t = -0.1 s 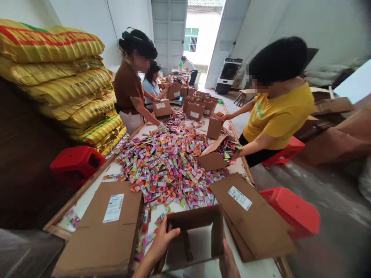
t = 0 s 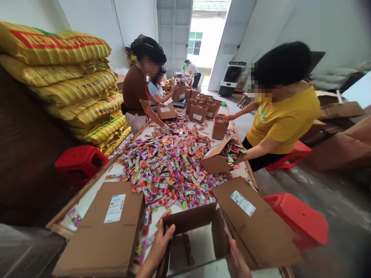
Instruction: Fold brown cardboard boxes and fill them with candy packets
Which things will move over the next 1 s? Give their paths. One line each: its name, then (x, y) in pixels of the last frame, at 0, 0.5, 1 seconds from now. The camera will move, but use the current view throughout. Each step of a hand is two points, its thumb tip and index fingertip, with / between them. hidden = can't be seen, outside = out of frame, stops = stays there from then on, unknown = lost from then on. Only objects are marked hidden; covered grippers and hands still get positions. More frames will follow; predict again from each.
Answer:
empty brown cardboard box: (195, 242) (202, 257) (194, 250)
left hand: (173, 225)/(170, 214) (176, 263)/(183, 258) (187, 256)/(188, 240)
right hand: (231, 241)/(218, 230) (229, 267)/(226, 249) (199, 237)/(200, 235)

